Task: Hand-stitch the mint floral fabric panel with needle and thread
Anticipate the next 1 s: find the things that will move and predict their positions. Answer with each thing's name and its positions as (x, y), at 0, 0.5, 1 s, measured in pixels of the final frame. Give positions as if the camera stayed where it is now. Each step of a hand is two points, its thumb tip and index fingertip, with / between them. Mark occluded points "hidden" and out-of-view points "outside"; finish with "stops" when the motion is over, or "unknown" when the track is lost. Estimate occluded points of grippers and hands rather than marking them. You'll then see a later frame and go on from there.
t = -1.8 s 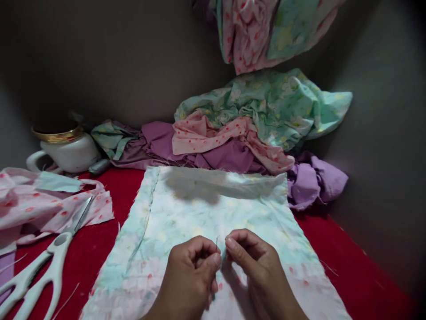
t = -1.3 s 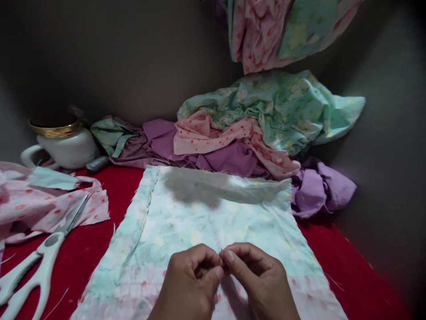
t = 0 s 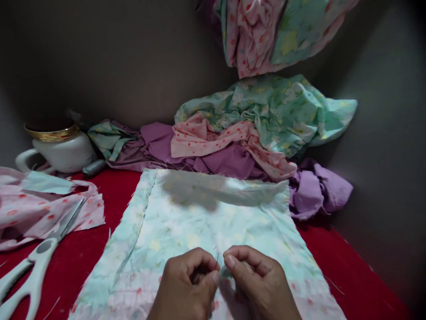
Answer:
right hand: (225, 255)/(223, 267) (220, 258)/(221, 266) (226, 264)/(226, 269)

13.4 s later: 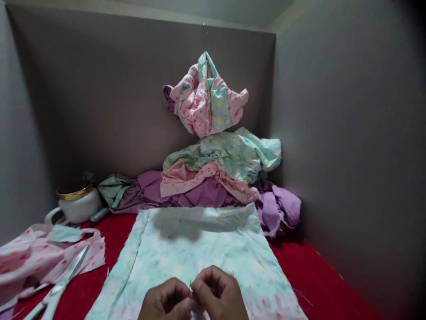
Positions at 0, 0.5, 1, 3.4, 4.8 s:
sewing needle: hidden hidden (187, 286) (190, 279) (191, 278)

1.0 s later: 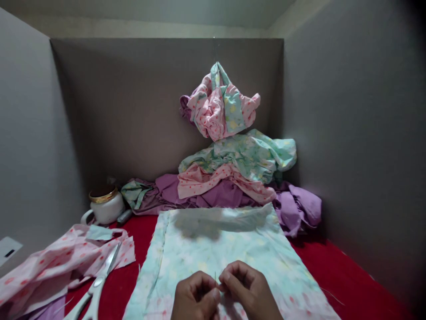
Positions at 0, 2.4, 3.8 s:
left hand: (222, 285)/(217, 296) (223, 283)/(221, 288) (222, 280)/(220, 288)

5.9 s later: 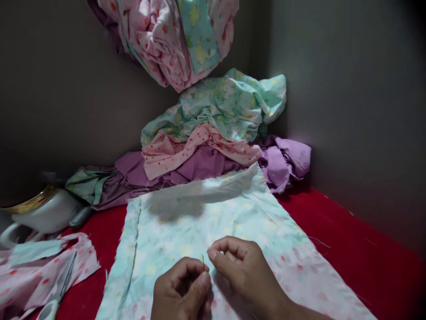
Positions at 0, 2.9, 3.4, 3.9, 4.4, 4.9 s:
right hand: (208, 251)/(210, 263) (206, 257)/(207, 270) (205, 259)/(206, 272) (205, 258)/(206, 274) (205, 259)/(208, 274) (202, 262)/(208, 272)

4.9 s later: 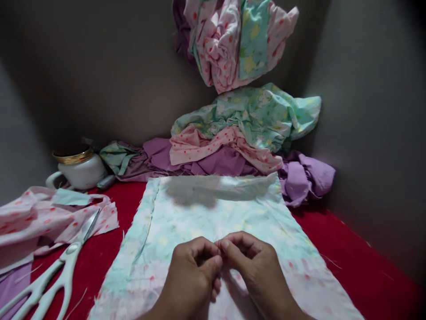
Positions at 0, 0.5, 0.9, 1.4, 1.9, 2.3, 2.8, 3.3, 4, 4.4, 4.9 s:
right hand: (218, 240)/(220, 251) (219, 243)/(221, 250) (221, 242)/(222, 251) (221, 243)/(223, 253) (221, 243)/(221, 251) (221, 243)/(222, 252) (221, 243)/(221, 253) (221, 243)/(221, 255) (220, 246)/(218, 254) (218, 246)/(218, 254) (216, 250)/(216, 255)

